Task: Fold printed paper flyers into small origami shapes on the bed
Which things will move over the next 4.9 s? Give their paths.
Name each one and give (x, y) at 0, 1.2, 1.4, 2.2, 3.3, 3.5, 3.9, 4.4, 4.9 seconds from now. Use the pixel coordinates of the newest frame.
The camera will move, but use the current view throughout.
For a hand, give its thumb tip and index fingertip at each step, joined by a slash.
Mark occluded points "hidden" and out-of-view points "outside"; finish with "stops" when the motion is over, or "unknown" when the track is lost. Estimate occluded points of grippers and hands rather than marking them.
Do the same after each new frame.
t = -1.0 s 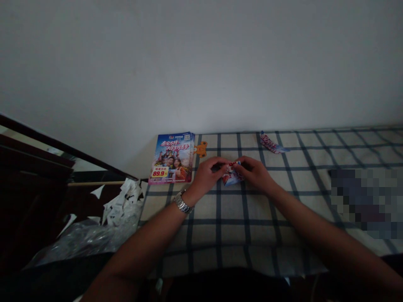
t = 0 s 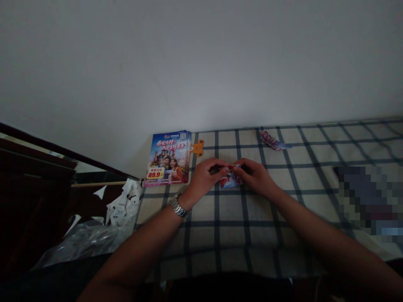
left hand: (228, 169)/(229, 167) (226, 162)/(225, 165) (226, 162)/(224, 166) (228, 164)/(224, 166) (223, 159)/(225, 163) (225, 162)/(224, 165) (225, 163)/(224, 166) (231, 171)/(228, 171) (228, 169)/(224, 170)
right hand: (233, 169)/(231, 171) (238, 164)/(237, 167) (238, 164)/(236, 167) (237, 165)/(235, 169) (241, 161)/(238, 164) (240, 162)/(237, 165) (239, 163)/(237, 166) (235, 168)/(234, 172) (237, 164)/(236, 166)

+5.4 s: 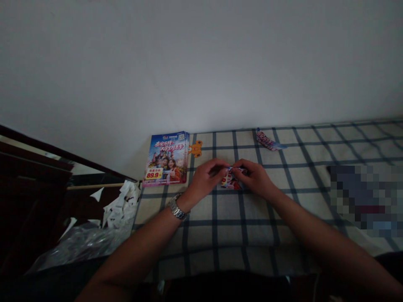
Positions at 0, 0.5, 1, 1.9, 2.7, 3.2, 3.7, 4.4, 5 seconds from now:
left hand: (229, 170)/(229, 167) (223, 166)/(223, 164) (224, 165)/(222, 164) (223, 165)/(222, 163) (224, 168)/(224, 165) stops
right hand: (232, 171)/(232, 172) (236, 164)/(233, 165) (237, 162)/(235, 166) (238, 160)/(236, 166) (232, 166)/(234, 169) (234, 164)/(235, 173) (234, 163)/(234, 169) (231, 170)/(234, 173) (232, 170)/(233, 172)

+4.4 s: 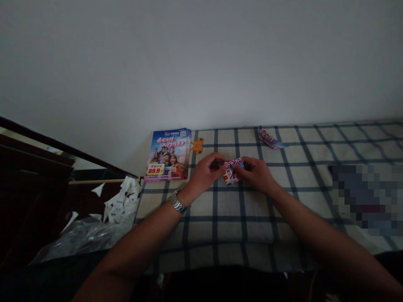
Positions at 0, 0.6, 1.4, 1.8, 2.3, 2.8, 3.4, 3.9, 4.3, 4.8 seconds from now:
folded printed paper flyer: (233, 170) (233, 167) (234, 166) (234, 164) (235, 164) (230, 161) (231, 162) (228, 162) (226, 162) (224, 160)
right hand: (232, 167)/(235, 171) (233, 167)/(234, 170) (233, 166)/(233, 162) (232, 168)/(235, 170) (233, 169)/(237, 172) (232, 168)/(232, 169) stops

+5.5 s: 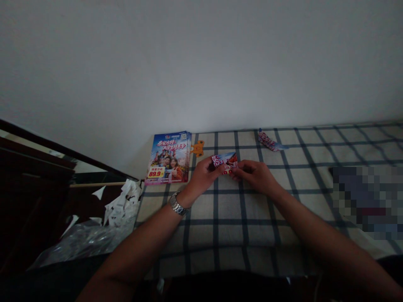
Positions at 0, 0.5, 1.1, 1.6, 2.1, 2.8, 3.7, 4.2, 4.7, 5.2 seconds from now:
left hand: (226, 165)/(224, 165) (221, 162)/(221, 159) (219, 166)/(224, 159) (220, 172)/(228, 165) (224, 175)/(230, 168) (226, 176)/(231, 169) (226, 174)/(226, 172) (225, 170)/(225, 167) (225, 169)/(228, 166) (226, 169)/(229, 168)
right hand: (233, 170)/(233, 173) (236, 167)/(235, 164) (240, 164)/(236, 161) (237, 171)/(232, 165) (234, 174)/(230, 169) (234, 174)/(231, 172) (236, 172)/(234, 172) (235, 168)/(233, 166) stops

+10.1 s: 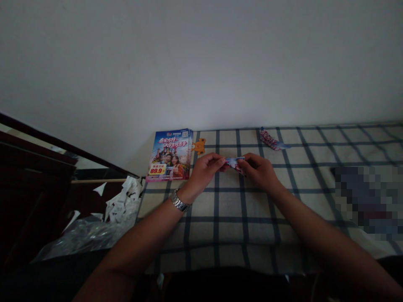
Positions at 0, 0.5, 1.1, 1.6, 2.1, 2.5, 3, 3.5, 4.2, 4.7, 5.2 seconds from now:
folded printed paper flyer: (234, 164) (233, 165) (232, 167) (232, 164) (230, 169) (229, 165) (230, 167) (229, 166) (231, 168) (229, 172) (228, 173)
right hand: (238, 161)/(239, 166) (236, 163)/(238, 167) (235, 166)/(233, 168) (237, 164)/(235, 165) (235, 167)/(235, 170) (239, 161)/(235, 160) (241, 160)/(239, 162) (240, 160)/(238, 162) (236, 163)/(236, 168) (234, 166)/(235, 172) (234, 167)/(235, 173)

